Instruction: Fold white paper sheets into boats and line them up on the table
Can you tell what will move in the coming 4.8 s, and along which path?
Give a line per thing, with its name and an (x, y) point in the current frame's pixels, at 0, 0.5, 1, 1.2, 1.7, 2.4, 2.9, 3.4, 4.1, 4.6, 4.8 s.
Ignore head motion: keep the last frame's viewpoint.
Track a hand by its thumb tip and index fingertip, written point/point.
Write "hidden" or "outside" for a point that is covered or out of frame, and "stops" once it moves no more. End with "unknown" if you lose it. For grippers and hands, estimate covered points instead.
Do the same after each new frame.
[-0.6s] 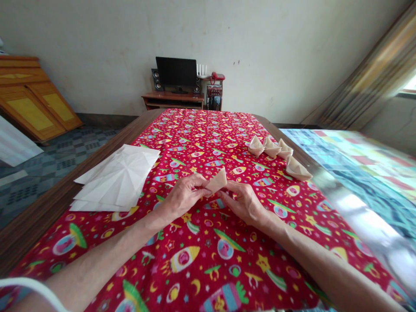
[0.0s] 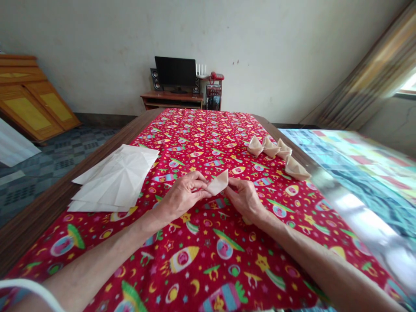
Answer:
folded white paper boat: (218, 183) (212, 182) (215, 184) (222, 172) (306, 162) (302, 163) (302, 164) (303, 163) (300, 160) (296, 156) (312, 155)
left hand: (212, 194)/(211, 196) (203, 191)/(206, 188) (209, 197)/(211, 193) (206, 195)/(221, 184) (205, 199)/(223, 192) (203, 200)/(220, 199) (204, 201)/(219, 202) stops
right hand: (224, 187)/(224, 196) (224, 181)/(219, 175) (216, 187)/(217, 191) (234, 175)/(232, 179) (310, 160)/(310, 164) (308, 161)/(307, 162) (309, 161)/(307, 163) (310, 161)/(307, 164) (307, 158)/(305, 161) (305, 160)/(297, 164) (317, 154)/(314, 158)

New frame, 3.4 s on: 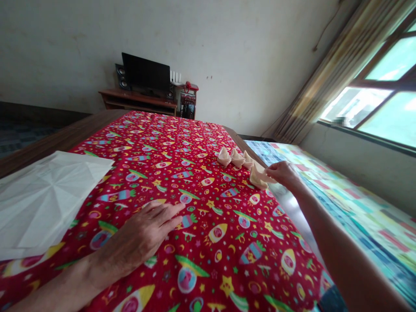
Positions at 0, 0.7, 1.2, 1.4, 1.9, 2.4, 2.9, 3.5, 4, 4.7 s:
folded white paper boat: (263, 173) (261, 171) (257, 168) (269, 167) (263, 172) (259, 174) (261, 177) stops
right hand: (268, 172)/(266, 174) (266, 169)/(265, 172) (263, 172)/(258, 175) (272, 166)/(270, 169) (268, 171)/(267, 173) (265, 174)/(264, 176) (261, 175)/(262, 179) (253, 178)/(257, 179) (255, 177)/(257, 178) (241, 170)/(246, 178)

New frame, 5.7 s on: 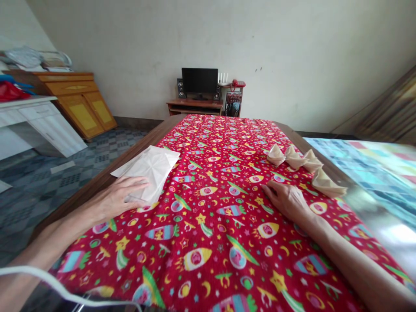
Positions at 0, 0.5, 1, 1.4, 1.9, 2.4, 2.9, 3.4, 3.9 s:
creased white paper sheet: (149, 175) (147, 176) (156, 176) (156, 177) (155, 185) (211, 176) (223, 185) (226, 193) (227, 194)
left hand: (145, 200)/(150, 186) (140, 193)/(143, 187) (159, 193)/(161, 190) (161, 193)/(161, 190) (151, 179)/(152, 182) (212, 197)/(209, 201) (223, 212)/(231, 206) (210, 208)/(220, 209) (210, 211)/(217, 210)
right hand: (264, 187)/(271, 195) (263, 187)/(271, 195) (264, 187)/(270, 195) (264, 187)/(270, 195) (264, 187)/(270, 195) (257, 194)/(253, 188) (247, 209)/(236, 207) (252, 217)/(242, 214) (251, 215)/(243, 215)

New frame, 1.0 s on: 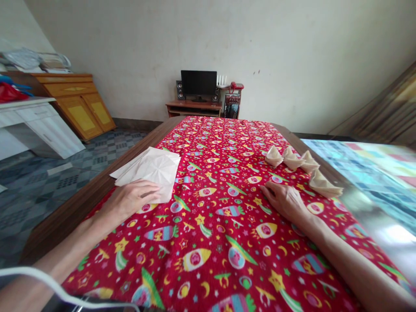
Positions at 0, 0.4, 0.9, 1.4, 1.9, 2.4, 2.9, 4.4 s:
creased white paper sheet: (155, 177) (156, 178) (154, 186) (210, 177) (222, 186) (225, 194) (226, 195) (234, 192)
left hand: (158, 194)/(160, 191) (160, 194)/(160, 191) (151, 180)/(152, 183) (211, 198)/(208, 202) (222, 212)/(230, 206) (209, 209)/(219, 209) (209, 212)/(216, 211) (225, 201)/(234, 188)
right hand: (262, 188)/(269, 196) (262, 188)/(268, 195) (262, 188)/(269, 196) (256, 195)/(252, 189) (246, 209)/(235, 207) (251, 217)/(241, 214) (250, 215)/(242, 216) (245, 193)/(249, 202)

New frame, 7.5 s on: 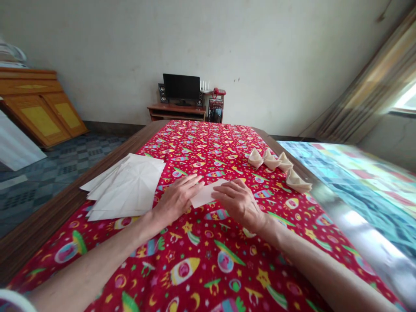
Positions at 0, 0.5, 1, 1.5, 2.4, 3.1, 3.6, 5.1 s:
creased white paper sheet: (207, 193) (215, 201) (215, 192) (214, 189) (216, 190) (215, 191) (216, 190) (217, 195)
left hand: (193, 195)/(205, 187) (199, 205)/(210, 205) (201, 198)/(204, 202) (203, 191)/(197, 198) (215, 208)/(225, 197) (207, 209)/(216, 200) (210, 211)/(216, 201) (205, 211)/(208, 210)
right hand: (218, 199)/(212, 197) (227, 200)/(223, 200) (229, 204)/(230, 208) (227, 193)/(231, 201) (227, 194)/(232, 201) (226, 216)/(223, 199) (227, 213)/(221, 202) (224, 212)/(225, 217)

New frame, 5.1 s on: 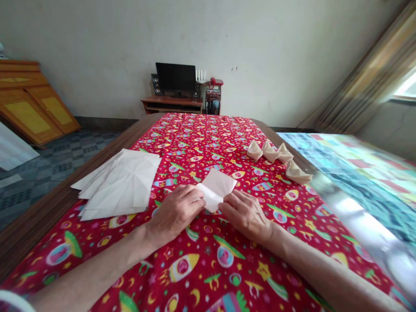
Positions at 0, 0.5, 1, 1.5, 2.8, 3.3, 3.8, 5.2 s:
left hand: (203, 206)/(206, 205) (204, 201)/(201, 206) (203, 198)/(198, 204) (202, 196)/(197, 203) (205, 200)/(213, 194) (205, 210)/(219, 203) (200, 206)/(211, 203) (198, 210)/(213, 205)
right hand: (223, 207)/(224, 211) (225, 203)/(225, 205) (228, 209)/(222, 204) (228, 208)/(224, 205) (225, 207)/(223, 206) (227, 207)/(227, 208) (233, 194)/(228, 191) (227, 199)/(226, 203)

